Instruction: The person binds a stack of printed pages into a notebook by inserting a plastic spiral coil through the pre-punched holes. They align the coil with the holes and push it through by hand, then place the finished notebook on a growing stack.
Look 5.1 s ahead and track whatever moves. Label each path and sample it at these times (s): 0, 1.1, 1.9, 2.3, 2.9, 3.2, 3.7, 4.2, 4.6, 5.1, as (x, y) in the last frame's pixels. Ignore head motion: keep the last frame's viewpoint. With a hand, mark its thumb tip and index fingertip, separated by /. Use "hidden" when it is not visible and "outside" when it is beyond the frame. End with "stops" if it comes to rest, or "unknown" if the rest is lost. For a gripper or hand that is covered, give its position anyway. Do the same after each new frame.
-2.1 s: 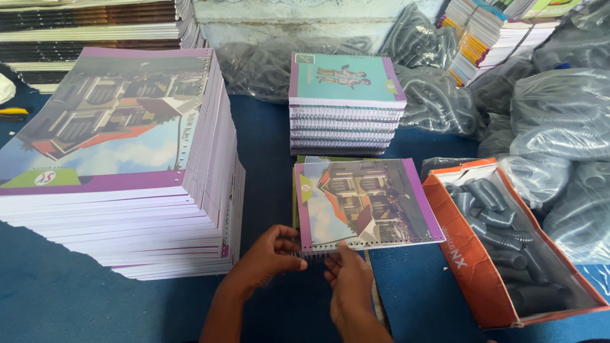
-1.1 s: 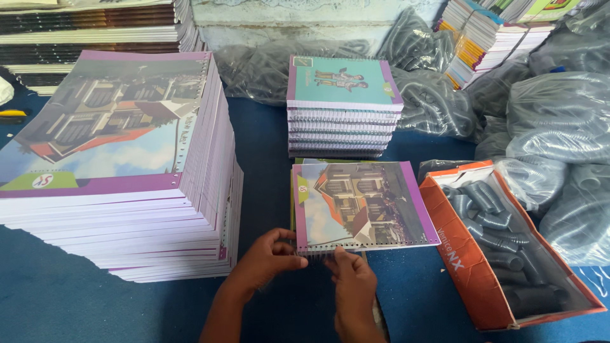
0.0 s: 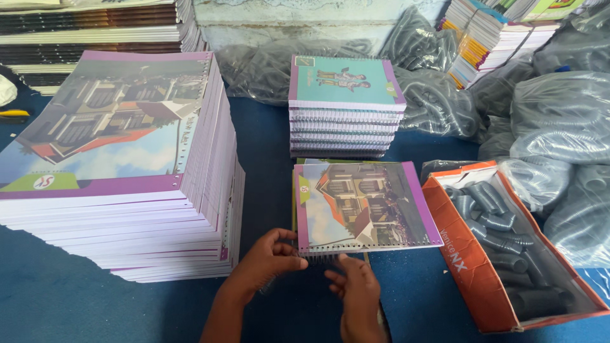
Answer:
clear plastic spiral coil: (309, 259) (299, 263) (305, 264) (303, 265) (301, 258) (294, 258) (289, 252) stops
left hand: (305, 263)/(297, 238) (309, 238)/(311, 245) (318, 240)/(329, 246) (319, 242)/(328, 248) (297, 228)/(293, 222) (315, 266)/(313, 281) (293, 257)/(289, 255) (295, 255)/(288, 251) (285, 235)/(300, 248) (303, 255)/(301, 247)
right hand: (344, 255)/(341, 258) (344, 250)/(335, 254) (342, 255)/(334, 260) (340, 243)/(339, 260) (332, 247)/(335, 245) (333, 236)/(329, 254) (327, 259)/(330, 246) (327, 245)/(329, 251) (337, 256)/(334, 255) (339, 249)/(340, 256)

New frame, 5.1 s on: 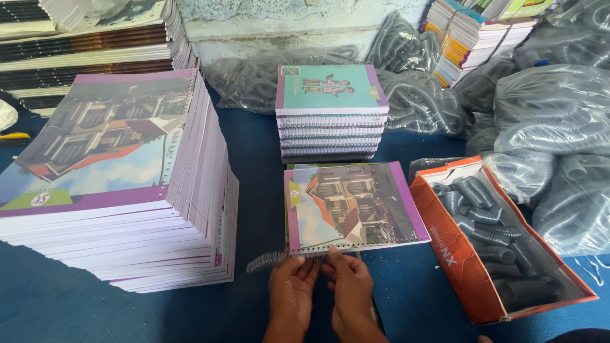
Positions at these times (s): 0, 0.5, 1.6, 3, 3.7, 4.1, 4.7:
right hand: (335, 251)/(336, 258) (337, 243)/(327, 263) (325, 244)/(324, 250) (325, 242)/(326, 262) (341, 255)/(340, 257) (339, 244)/(335, 250) (338, 237)/(333, 254)

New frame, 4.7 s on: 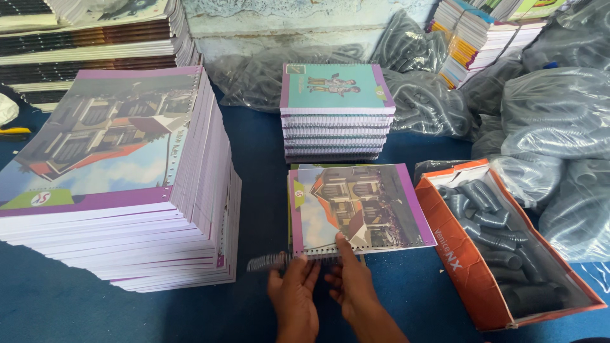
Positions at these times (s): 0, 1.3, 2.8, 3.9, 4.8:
right hand: (341, 238)/(335, 255) (344, 240)/(331, 260) (347, 258)/(342, 257) (343, 242)/(336, 264) (330, 245)/(327, 258)

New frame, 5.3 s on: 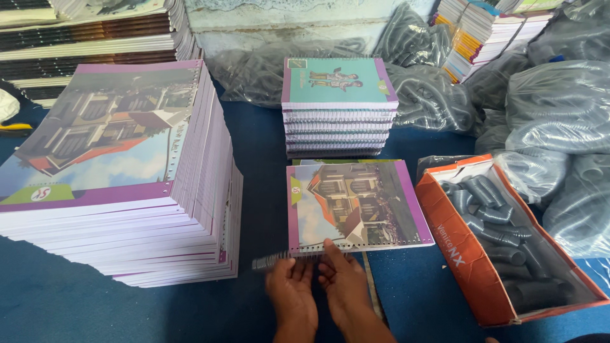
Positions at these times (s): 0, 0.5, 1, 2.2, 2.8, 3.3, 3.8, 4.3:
left hand: (287, 256)/(287, 253) (287, 246)/(292, 248) (298, 245)/(290, 250) (291, 250)/(293, 253) stops
right hand: (329, 243)/(330, 249) (333, 247)/(328, 253) (354, 254)/(349, 255) (335, 253)/(341, 243) (333, 250)/(338, 244) (331, 255)/(336, 248) (351, 253)/(348, 253) (354, 247)/(351, 250)

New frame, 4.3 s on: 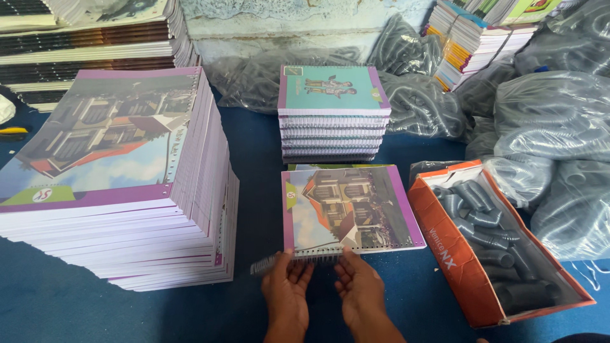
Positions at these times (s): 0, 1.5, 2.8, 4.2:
right hand: (349, 251)/(346, 254) (331, 253)/(337, 244) (327, 252)/(327, 254) (354, 244)/(347, 252)

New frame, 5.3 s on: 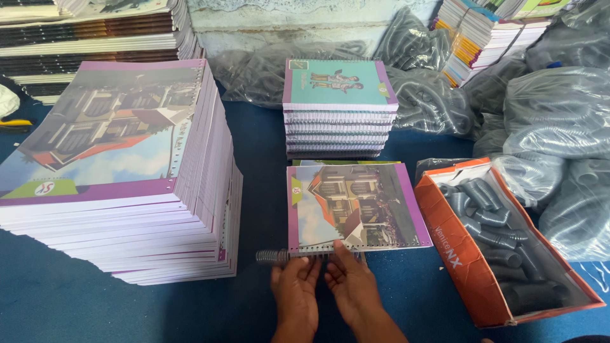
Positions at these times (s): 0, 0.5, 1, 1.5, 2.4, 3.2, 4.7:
left hand: (302, 256)/(292, 248) (296, 253)/(289, 249) (289, 253)/(285, 253) (292, 243)/(291, 252) (294, 252)/(287, 247) (298, 247)/(294, 251) (288, 245)/(297, 250)
right hand: (338, 245)/(340, 247) (335, 244)/(338, 248) (336, 245)/(341, 245) (365, 254)/(359, 253) (367, 245)/(356, 253) (363, 231)/(349, 256) (339, 256)/(341, 245)

